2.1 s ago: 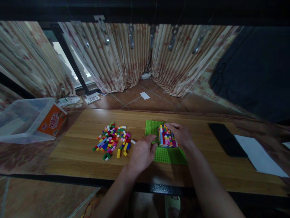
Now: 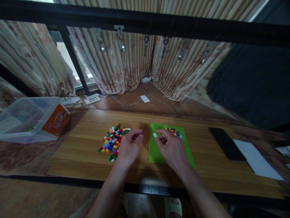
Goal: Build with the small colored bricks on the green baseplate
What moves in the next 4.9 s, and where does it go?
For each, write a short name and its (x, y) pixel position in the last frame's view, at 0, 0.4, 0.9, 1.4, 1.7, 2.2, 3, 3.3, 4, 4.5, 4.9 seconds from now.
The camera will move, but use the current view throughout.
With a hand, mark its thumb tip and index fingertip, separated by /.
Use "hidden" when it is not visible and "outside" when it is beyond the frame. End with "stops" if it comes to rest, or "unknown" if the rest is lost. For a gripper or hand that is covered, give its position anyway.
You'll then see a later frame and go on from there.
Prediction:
white brick: (155, 135) (169, 134) (169, 137) (169, 138) (169, 138) (169, 138) (169, 138) (169, 138) (169, 138) hidden hidden
long yellow brick: (125, 155) (125, 155) (125, 155) (125, 155) (125, 155) (125, 155) (125, 155) (125, 155) (148, 139) (168, 138) (168, 135)
left hand: (143, 135)/(143, 132) (159, 144)/(161, 137) (163, 149)/(169, 138) (164, 148)/(169, 138) (165, 149)/(169, 138) (166, 151)/(169, 140) (128, 130)/(130, 123) (123, 128)/(123, 123) (132, 129)/(131, 125) (160, 146)/(168, 137) (162, 147)/(169, 137)
right hand: (157, 137)/(155, 132) (173, 135)/(170, 135) (172, 140)/(169, 139) (176, 136)/(172, 137) (176, 139)/(169, 135) (175, 145)/(169, 137) (146, 154)/(140, 153) (129, 162)/(125, 152) (147, 143)/(144, 136) (168, 141)/(163, 135) (168, 139)/(165, 132)

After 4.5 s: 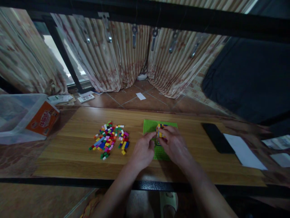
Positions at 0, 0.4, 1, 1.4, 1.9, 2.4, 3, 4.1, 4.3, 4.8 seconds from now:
small yellow brick: (123, 152) (123, 152) (123, 152) (123, 152) (123, 152) (123, 152) (125, 152) (161, 137) (162, 137) (160, 135)
left hand: (153, 143)/(160, 134) (155, 143)/(161, 134) (156, 147)/(161, 133) (157, 150)/(160, 134) (148, 140)/(155, 135) (122, 126)/(124, 123) (122, 126)/(125, 123) (157, 145)/(162, 139) (158, 147)/(162, 139) (160, 153)/(160, 138)
right hand: (160, 137)/(155, 131) (160, 136)/(158, 128) (163, 135)/(158, 134) (163, 135)/(158, 134) (159, 136)/(156, 134) (124, 156)/(126, 155) (127, 152)/(127, 154) (164, 138)/(161, 139) (165, 138)/(162, 136) (162, 135)/(165, 133)

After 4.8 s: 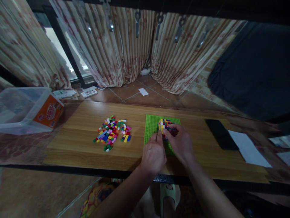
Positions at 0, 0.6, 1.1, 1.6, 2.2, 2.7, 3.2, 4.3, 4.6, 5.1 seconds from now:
left hand: (161, 147)/(162, 132) (162, 149)/(162, 133) (149, 138)/(151, 133) (104, 153)/(104, 151) (117, 138)/(120, 137) (160, 136)/(165, 137) (159, 136)/(164, 127) (170, 145)/(160, 125) (162, 139)/(158, 124) (147, 129)/(148, 122)
right hand: (164, 129)/(167, 128) (163, 130)/(167, 129) (169, 125)/(170, 125) (171, 125)/(169, 125) (183, 122)/(179, 122) (182, 124)/(177, 125) (178, 124)/(174, 122) (172, 119)/(168, 115) (174, 118)/(167, 119) (169, 126)/(164, 133)

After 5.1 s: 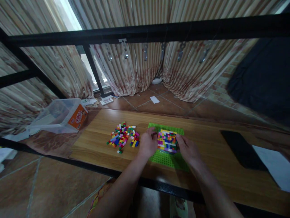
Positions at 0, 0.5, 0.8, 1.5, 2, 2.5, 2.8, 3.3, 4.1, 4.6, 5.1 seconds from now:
narrow yellow brick: (134, 144) (134, 144) (134, 144) (134, 144) (137, 143) (140, 143) (147, 138) (156, 140) (165, 141) (166, 141) hidden
blue brick: (137, 144) (137, 144) (137, 144) (137, 144) (138, 145) (143, 144) (150, 139) (160, 138) (185, 133) (187, 133) (183, 136)
left hand: (155, 137)/(156, 129) (136, 133)/(140, 129) (132, 130)/(135, 127) (127, 133)/(131, 135) (137, 134)/(143, 134) (135, 136)/(139, 137) (146, 142)/(149, 140) (159, 144)/(161, 142) (165, 142)/(167, 142) (165, 142)/(167, 143) (163, 141)/(164, 142)
right hand: (177, 135)/(172, 142) (178, 131)/(178, 134) (176, 130)/(176, 132) (152, 143)/(148, 141) (138, 146)/(135, 142) (142, 145)/(140, 140) (150, 140)/(147, 139) (160, 140)/(158, 138) (186, 131)/(185, 137) (188, 130)/(186, 135) (183, 132)/(182, 137)

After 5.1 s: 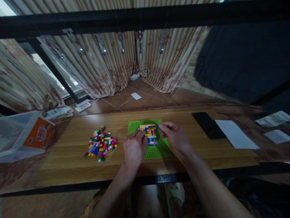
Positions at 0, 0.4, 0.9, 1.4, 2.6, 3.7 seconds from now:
blue brick: (159, 127) (159, 128) (159, 128) (156, 128) (155, 129) (150, 133)
right hand: (158, 124)/(159, 128) (157, 125)/(158, 128) (157, 125)/(159, 128) (156, 126)/(157, 130) (156, 129)/(154, 128) (153, 131)/(152, 131)

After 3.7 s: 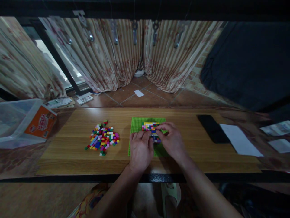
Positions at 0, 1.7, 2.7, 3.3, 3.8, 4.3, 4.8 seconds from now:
small dark brick: hidden hidden hidden hidden hidden (132, 131) (149, 131)
right hand: (158, 130)/(156, 129) (160, 123)/(162, 120) (159, 126)/(160, 124) (159, 126)/(159, 125) stops

